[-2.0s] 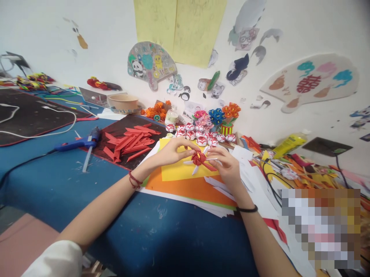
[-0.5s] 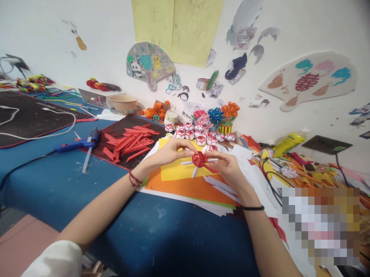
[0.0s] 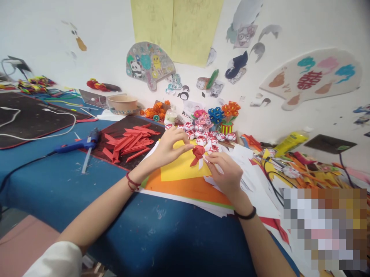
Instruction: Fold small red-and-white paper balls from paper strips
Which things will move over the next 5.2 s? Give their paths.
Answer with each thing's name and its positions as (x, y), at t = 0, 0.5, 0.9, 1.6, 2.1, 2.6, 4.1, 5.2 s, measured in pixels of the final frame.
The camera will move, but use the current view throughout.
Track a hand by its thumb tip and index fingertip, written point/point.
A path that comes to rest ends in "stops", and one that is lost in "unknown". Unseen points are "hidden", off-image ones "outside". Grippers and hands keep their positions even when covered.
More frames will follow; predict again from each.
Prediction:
left hand: (195, 147)/(191, 147) (202, 156)/(195, 156) (199, 154)/(194, 157) (202, 158)/(198, 158) (197, 158)/(194, 160) (195, 157)/(194, 158) (195, 151)/(191, 153) (197, 157)/(201, 144)
right hand: (208, 160)/(205, 161) (203, 166)/(197, 163) (203, 164)/(197, 162) (200, 166)/(199, 168) (198, 165)/(199, 171) (198, 164)/(199, 171) (199, 167)/(197, 166) (208, 158)/(209, 156)

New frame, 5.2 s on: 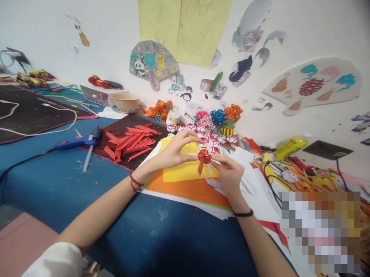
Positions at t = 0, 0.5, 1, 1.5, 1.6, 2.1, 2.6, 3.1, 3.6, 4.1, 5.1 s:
partly woven red-and-white paper ball: (204, 157) (206, 159) (204, 159) (204, 166) (205, 169) (204, 161) (202, 155) (206, 154) (204, 155) (204, 156) (213, 149)
left hand: (201, 159)/(206, 147) (204, 162)/(208, 155) (202, 157)/(205, 153) (202, 160)/(205, 160) (204, 162)/(207, 162) (205, 158)/(203, 159) (204, 156)/(199, 156) stops
right hand: (211, 160)/(213, 158) (211, 161)/(213, 160) (209, 162)/(212, 160) (211, 162)/(207, 153) (210, 164)/(208, 159) (212, 162)/(215, 163) (211, 164)/(208, 165) (211, 165)/(207, 167) (212, 162)/(210, 164) (213, 162)/(212, 164) (220, 155)/(224, 159)

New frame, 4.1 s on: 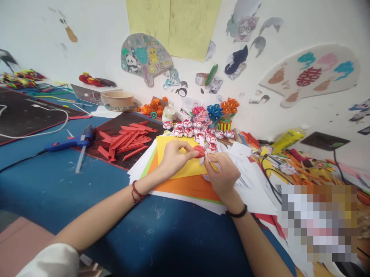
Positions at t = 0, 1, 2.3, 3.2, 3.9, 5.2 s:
partly woven red-and-white paper ball: (199, 152) (208, 145) (205, 149) (206, 149) (205, 149) (209, 153)
left hand: (198, 152)/(196, 155) (202, 159)/(196, 153) (200, 157)/(197, 149) (196, 152)/(196, 149) (195, 154)/(192, 157) (200, 157)/(195, 157)
right hand: (209, 157)/(207, 160) (215, 150)/(220, 154) (213, 153)/(211, 151) (211, 155)/(210, 153) (204, 154)/(208, 159) (210, 154)/(212, 158)

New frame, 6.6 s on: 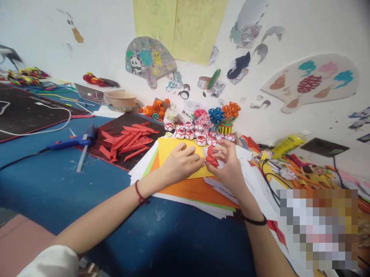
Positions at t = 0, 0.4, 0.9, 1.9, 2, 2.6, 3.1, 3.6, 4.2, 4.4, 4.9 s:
partly woven red-and-white paper ball: (211, 158) (211, 158) (210, 158) (210, 163) (210, 163) (206, 148) (206, 149) (201, 151) (198, 154) stops
left hand: (201, 161)/(200, 162) (203, 164)/(199, 164) (201, 163)/(198, 164) (199, 159)/(199, 154) (198, 159)/(196, 158) (198, 158)/(189, 164) (199, 157)/(195, 154) stops
right hand: (207, 163)/(217, 144) (207, 163)/(216, 144) (209, 166)/(213, 147) (218, 169)/(211, 147) (218, 167)/(213, 146) (205, 159)/(217, 138) (212, 156)/(213, 147) (207, 159)/(209, 148) (206, 160)/(213, 146) (199, 164)/(205, 164) (204, 163)/(204, 170)

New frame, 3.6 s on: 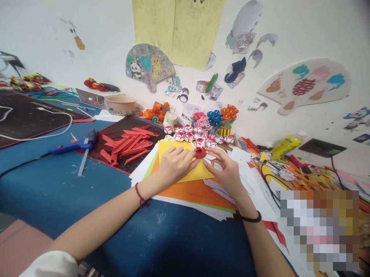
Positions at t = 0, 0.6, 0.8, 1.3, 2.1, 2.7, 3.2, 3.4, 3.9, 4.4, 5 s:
left hand: (199, 160)/(192, 158) (200, 161)/(195, 160) (200, 158)/(193, 159) (201, 159)/(194, 159) (196, 154)/(193, 161) (197, 156)/(192, 161) (196, 159)/(200, 155) (200, 167)/(203, 160) (197, 165)/(203, 165) (198, 166)/(201, 164) (196, 161)/(197, 160)
right hand: (206, 161)/(207, 150) (205, 162)/(211, 149) (199, 166)/(204, 166) (203, 165)/(204, 172) (200, 168)/(202, 178) (200, 169)/(203, 178) (208, 160)/(205, 162) (206, 161)/(203, 162) (205, 162)/(203, 165) (205, 162)/(204, 165) (202, 163)/(204, 162)

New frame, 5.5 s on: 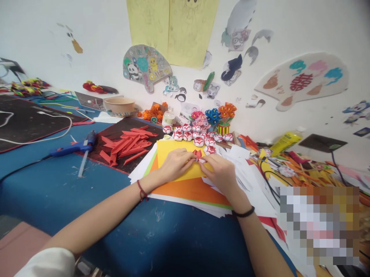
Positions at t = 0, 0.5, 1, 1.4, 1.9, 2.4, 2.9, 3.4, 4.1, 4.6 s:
partly woven red-and-white paper ball: (198, 155) (195, 154) (197, 155) (196, 156) (196, 161) (199, 161) (198, 158) (198, 163) (199, 164) (194, 157)
left hand: (194, 160)/(195, 159) (195, 164)/(195, 163) (195, 163)/(197, 162) (196, 166)/(194, 166) (192, 173)/(190, 174) (195, 165)/(195, 165) (197, 161)/(194, 161) (196, 164)/(196, 165) (200, 168)/(199, 167) (197, 157)/(195, 160)
right hand: (202, 161)/(202, 160) (202, 161)/(199, 162) (201, 162)/(201, 167) (202, 164)/(201, 170) (202, 169)/(198, 176) (203, 163)/(201, 167) (202, 161)/(201, 162) (199, 166)/(200, 169) (203, 163)/(202, 166) (197, 165)/(201, 169)

